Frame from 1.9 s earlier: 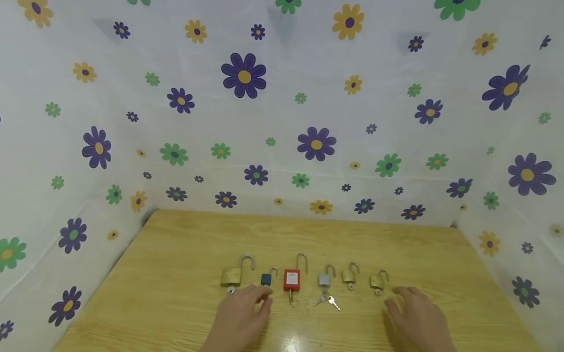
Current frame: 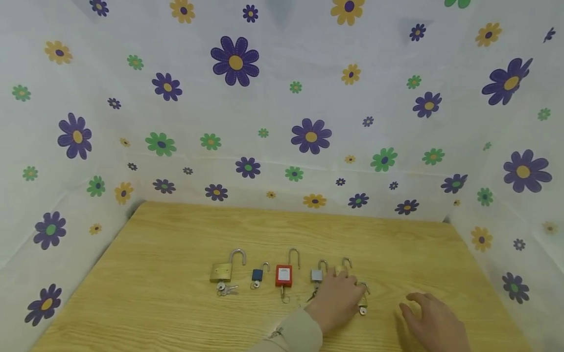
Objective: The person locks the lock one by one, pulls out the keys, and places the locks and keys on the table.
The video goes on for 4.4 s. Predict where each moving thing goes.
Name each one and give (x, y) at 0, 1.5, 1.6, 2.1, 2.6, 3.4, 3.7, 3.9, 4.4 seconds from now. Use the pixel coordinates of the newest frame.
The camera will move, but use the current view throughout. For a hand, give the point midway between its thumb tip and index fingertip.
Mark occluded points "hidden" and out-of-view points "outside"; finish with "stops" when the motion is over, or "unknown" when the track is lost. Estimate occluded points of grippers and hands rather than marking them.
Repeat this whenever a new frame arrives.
small brass padlock: (363, 298) (367, 282) (364, 281) (361, 287) (355, 285) stops
small silver key: (363, 311) (371, 298) (367, 298) (365, 307) (355, 302) hidden hidden hidden hidden
left hand: (347, 291) (353, 282) (349, 282) (350, 280) (344, 278) (347, 284) (345, 286) stops
right hand: (386, 293) (370, 271) (369, 272) (372, 271) (362, 262) (345, 262) (344, 265) stops

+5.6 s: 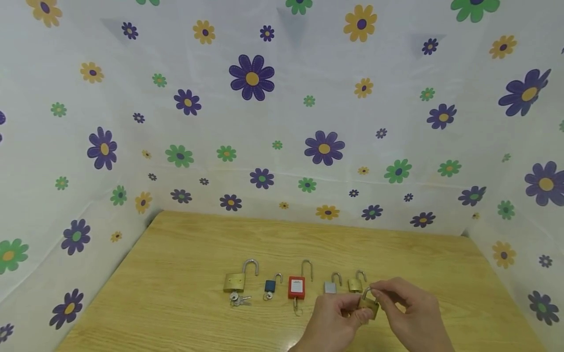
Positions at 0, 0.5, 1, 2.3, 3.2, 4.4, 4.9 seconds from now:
small brass padlock: (368, 306) (364, 306) (364, 309) (363, 303) (360, 296) (353, 284) (336, 270)
small silver key: hidden (363, 323) (361, 326) (362, 321) (362, 312) (359, 299) (357, 300)
left hand: (361, 301) (355, 301) (355, 303) (354, 298) (348, 284) (342, 273) (327, 256)
right hand: (358, 283) (351, 281) (352, 285) (349, 282) (354, 276) (341, 291) (339, 297)

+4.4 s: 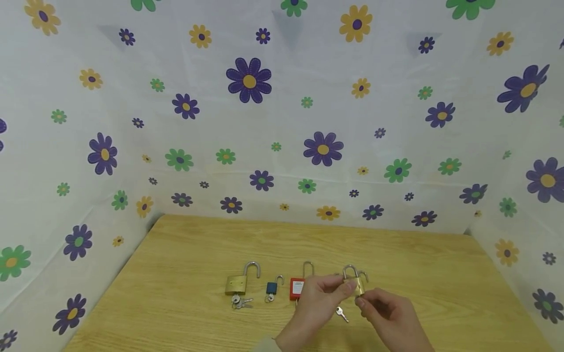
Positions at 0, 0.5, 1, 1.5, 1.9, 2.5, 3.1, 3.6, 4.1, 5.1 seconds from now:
small brass padlock: (354, 285) (337, 271) (340, 273) (337, 276) (337, 277) (338, 279) (338, 279) (340, 281) (357, 293) (392, 299)
small silver key: (360, 300) (358, 301) (368, 299) (395, 304) (397, 311) (395, 313) (396, 315) stops
left hand: (342, 273) (328, 257) (331, 263) (328, 265) (327, 267) (328, 268) (329, 268) (330, 269) (347, 285) (377, 294)
right hand: (342, 292) (340, 298) (354, 295) (378, 296) (383, 305) (383, 309) (383, 313) (380, 310) (375, 297) (404, 307)

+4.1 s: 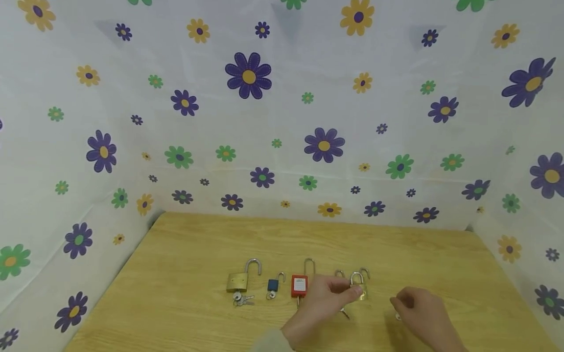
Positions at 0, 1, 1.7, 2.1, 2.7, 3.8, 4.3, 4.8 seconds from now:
small brass padlock: (359, 290) (394, 296) stops
small brass padlock with key: (360, 280) (360, 280) (360, 280) (360, 280) (360, 280) (369, 270) (373, 268) (369, 280)
left hand: (349, 282) (378, 291) (375, 287) (362, 277) (340, 280) (355, 267) (358, 264) (359, 274)
right hand: (376, 294) (406, 304) (407, 304) (405, 304) (402, 304) (401, 304) (402, 304) (399, 295)

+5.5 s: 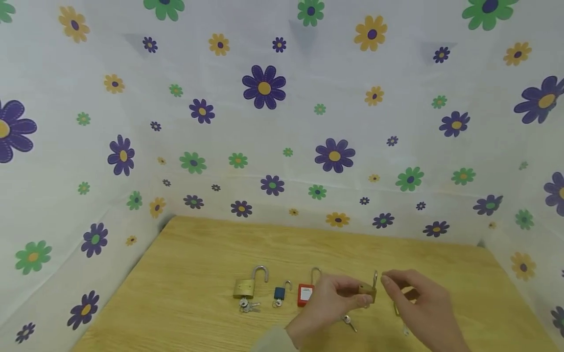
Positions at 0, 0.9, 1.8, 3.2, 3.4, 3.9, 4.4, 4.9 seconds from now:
left hand: (358, 285) (361, 291) (362, 297) (359, 292) (359, 293) stops
right hand: (368, 270) (360, 272) (360, 280) (357, 285) (357, 285) (359, 286) (362, 290) (362, 291)

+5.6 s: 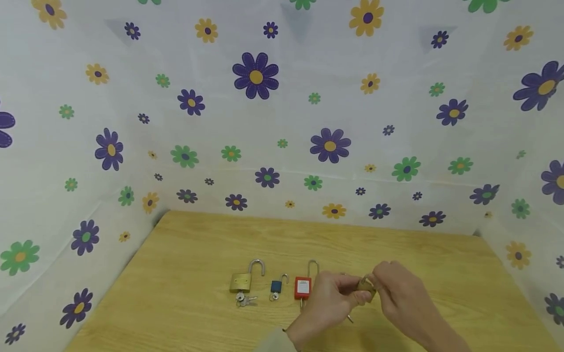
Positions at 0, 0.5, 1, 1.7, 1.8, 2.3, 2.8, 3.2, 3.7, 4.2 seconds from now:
right hand: (357, 276) (357, 283) (356, 277) (355, 284) (354, 285) (357, 284) (359, 283) (356, 283) (354, 285) (354, 287)

